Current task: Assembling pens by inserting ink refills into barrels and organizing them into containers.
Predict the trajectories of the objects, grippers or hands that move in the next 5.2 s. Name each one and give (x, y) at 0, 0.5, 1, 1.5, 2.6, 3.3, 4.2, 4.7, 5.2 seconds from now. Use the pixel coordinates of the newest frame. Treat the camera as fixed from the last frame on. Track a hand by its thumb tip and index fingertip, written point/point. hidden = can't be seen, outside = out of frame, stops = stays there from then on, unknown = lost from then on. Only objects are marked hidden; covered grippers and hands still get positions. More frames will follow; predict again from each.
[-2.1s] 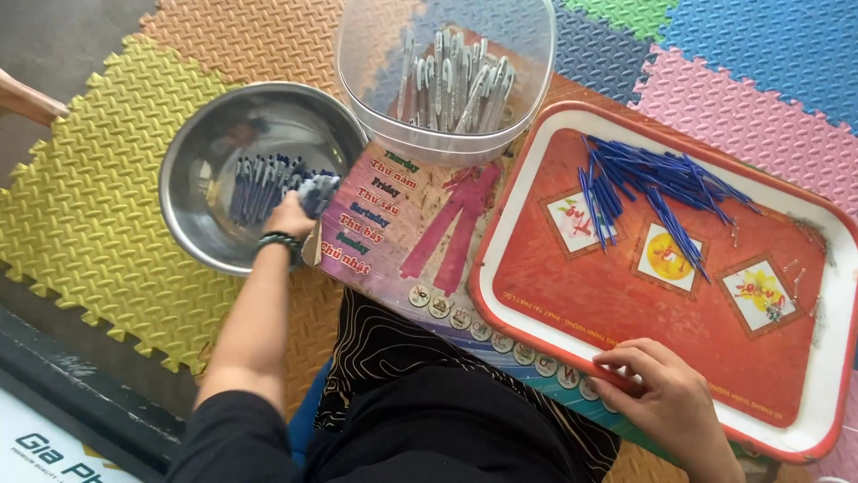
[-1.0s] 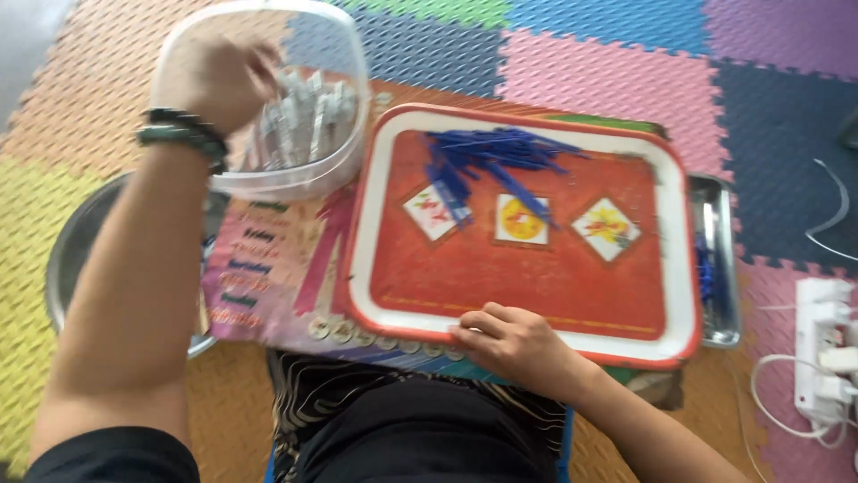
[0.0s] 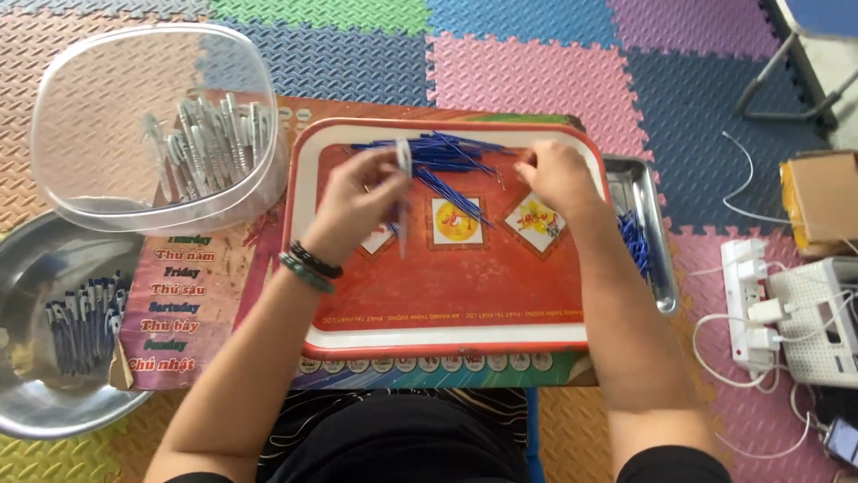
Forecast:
white and clear pen barrel: (404, 190) (401, 211) (400, 206) (377, 192) (403, 220) (388, 198) (400, 213) stops
blue ink refill: hidden hidden hidden (432, 179) (460, 137) hidden hidden hidden hidden
blue pen plunger: hidden hidden hidden hidden hidden (421, 171) (432, 151) (430, 156) (430, 166)
left hand: (403, 176)/(399, 152) (403, 201)/(408, 173) (399, 199)/(406, 170) (381, 182)/(379, 155) (408, 220)/(418, 189) (391, 193)/(392, 165) (399, 213)/(405, 177) stops
right hand: (521, 168)/(527, 172) (433, 151)/(431, 154) (422, 168)/(412, 162) (442, 189)/(443, 185) (468, 130)/(495, 94) (420, 173)/(421, 172) (432, 146)/(437, 121) (440, 142)/(435, 133) (433, 149)/(433, 143)

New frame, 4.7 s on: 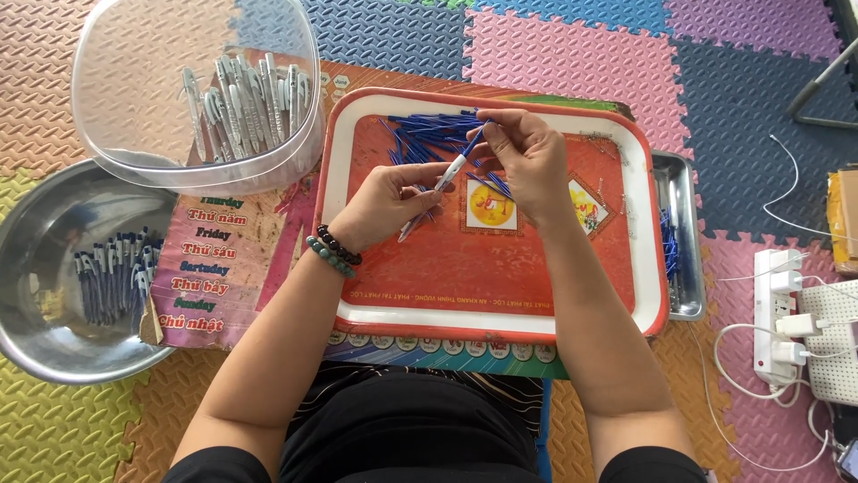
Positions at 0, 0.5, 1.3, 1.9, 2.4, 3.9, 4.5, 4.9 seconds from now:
right hand: (488, 125)/(482, 116) (480, 132)/(480, 126) (489, 134)/(488, 126) (480, 144)/(489, 140) (476, 147)/(480, 148) (478, 137)/(483, 157) (484, 139)/(485, 151) (476, 142)/(478, 149)

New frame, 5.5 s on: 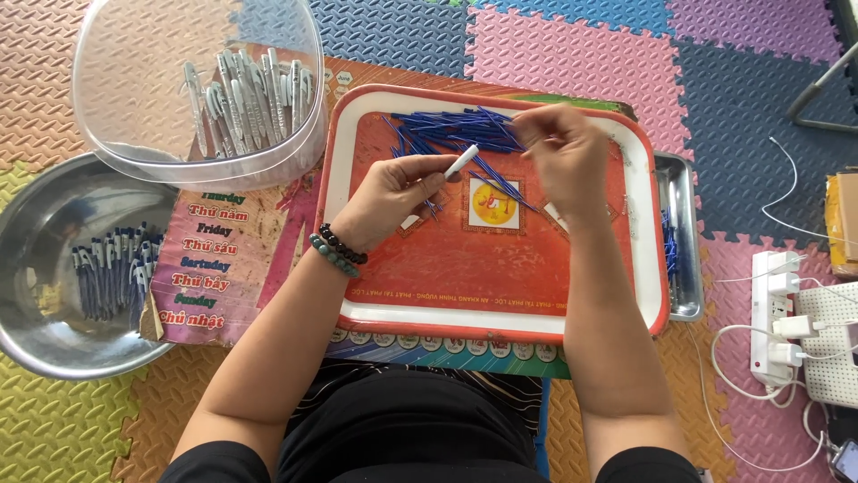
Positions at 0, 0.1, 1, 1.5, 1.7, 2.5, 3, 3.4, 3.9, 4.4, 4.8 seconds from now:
white and clear pen barrel: (445, 178) (442, 173) (300, 229) stops
white and clear pen barrel: hidden hidden hidden hidden hidden (458, 181) (459, 190) (460, 191) (446, 178) (435, 180) (452, 195)
blue ink refill: hidden hidden hidden hidden hidden hidden hidden hidden hidden (473, 168) (534, 123)
left hand: (439, 177)/(450, 155) (436, 174)/(445, 153) (303, 218)/(293, 193) (248, 121)/(200, 115) (234, 130)/(214, 128) (452, 176)/(460, 148) (457, 187)/(468, 161) (452, 190)/(465, 164) (441, 181)/(450, 153) (434, 179)/(440, 160) (449, 197)/(460, 179)
right hand: (516, 119)/(519, 123) (556, 105)/(556, 109) (547, 165)/(544, 160) (548, 148)/(549, 146) (545, 146)/(545, 138) (514, 125)/(526, 119) (496, 138)/(506, 128) (484, 153)/(490, 147) (495, 147)/(496, 148) (480, 189)/(485, 187) (562, 104)/(586, 83)

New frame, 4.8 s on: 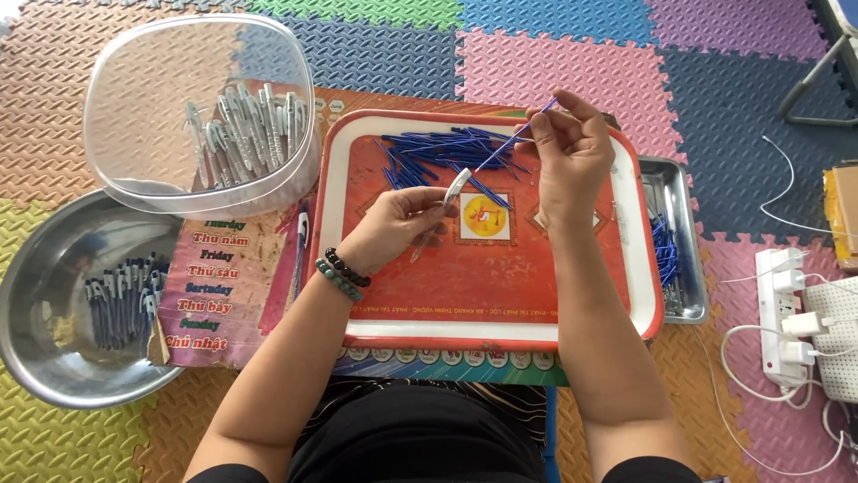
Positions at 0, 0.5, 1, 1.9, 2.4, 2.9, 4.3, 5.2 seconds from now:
blue ink refill: (515, 136) (484, 149) hidden hidden hidden hidden hidden hidden
left hand: (439, 210)/(449, 193) (440, 211)/(451, 192) (430, 195)/(438, 175) (429, 205)/(434, 187) (445, 216)/(447, 195) (437, 214)/(442, 193) stops
right hand: (540, 116)/(561, 95) (490, 139)/(502, 120) (475, 155)/(468, 153) (476, 172)/(471, 152) (479, 148)/(486, 125) (476, 153)/(489, 145) (471, 166)/(474, 176) (472, 163)/(479, 178)

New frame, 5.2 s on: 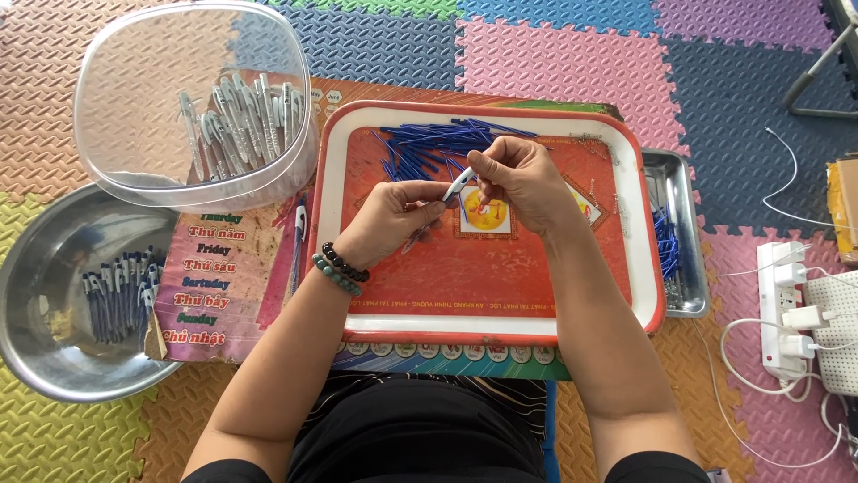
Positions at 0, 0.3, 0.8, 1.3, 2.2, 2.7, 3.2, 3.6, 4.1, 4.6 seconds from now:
white and clear pen barrel: (441, 207) (442, 211) (446, 211) (374, 186) (281, 261) stops
white and clear pen barrel: hidden hidden hidden hidden hidden hidden outside (427, 172) (422, 176) (418, 176)
small metal spring: hidden hidden hidden hidden hidden hidden hidden (522, 141) (456, 176) (437, 184)
left hand: (437, 206)/(447, 184) (439, 211)/(449, 190) (441, 213)/(450, 192) (378, 188)/(382, 162) (217, 101)/(218, 83) (204, 147)/(196, 141) (192, 40)/outside (425, 181)/(430, 159) (426, 184)/(420, 161) (424, 182)/(419, 162)
right hand: (475, 153)/(482, 168) (477, 160)/(486, 170) (482, 160)/(487, 166) (501, 139)/(505, 142) (513, 161)/(513, 150) (589, 152)/(587, 135) (580, 150)/(578, 137) (532, 148)/(524, 143) (463, 179)/(455, 176) (442, 197)/(437, 175)

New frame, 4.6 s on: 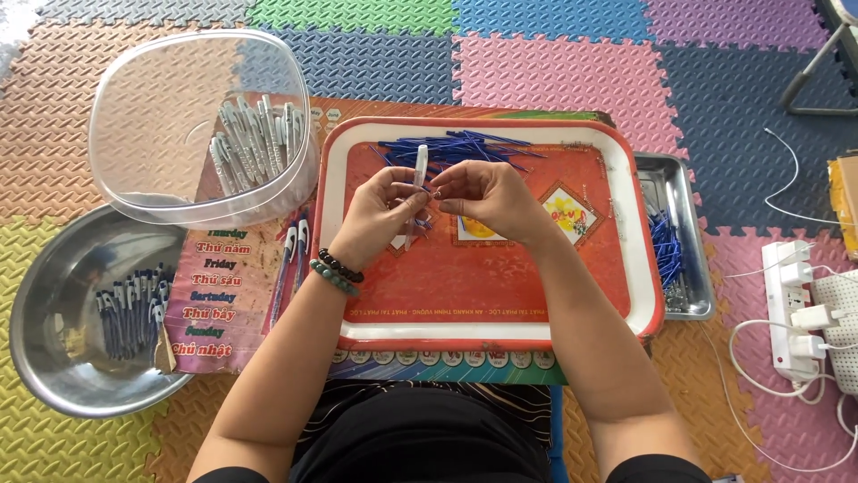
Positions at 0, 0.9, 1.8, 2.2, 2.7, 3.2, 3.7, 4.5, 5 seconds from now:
white and clear pen barrel: (417, 188) (422, 190) (438, 205) (437, 209) (436, 210) (423, 193) (418, 190) (421, 194) (426, 195)
small metal spring: (434, 195) (435, 197) (465, 158) (467, 166) hidden hidden hidden hidden hidden
blue ink refill: hidden hidden hidden hidden hidden (458, 209) (484, 186) (482, 157) (478, 160)
left hand: (422, 193)/(417, 174) (432, 202)/(421, 176) (436, 215)/(437, 192) (437, 218)/(439, 192) (435, 220)/(439, 191) (426, 195)/(426, 174) (418, 192)/(419, 165) (417, 199)/(426, 177) (417, 204)/(427, 181)
right hand: (440, 208)/(434, 186) (440, 206)/(441, 168) (473, 152)/(478, 148) (476, 154)/(479, 151) (458, 166)/(461, 164) (453, 188)/(454, 183) (481, 170)/(480, 166) (487, 146)/(490, 146) (481, 150)/(481, 151)

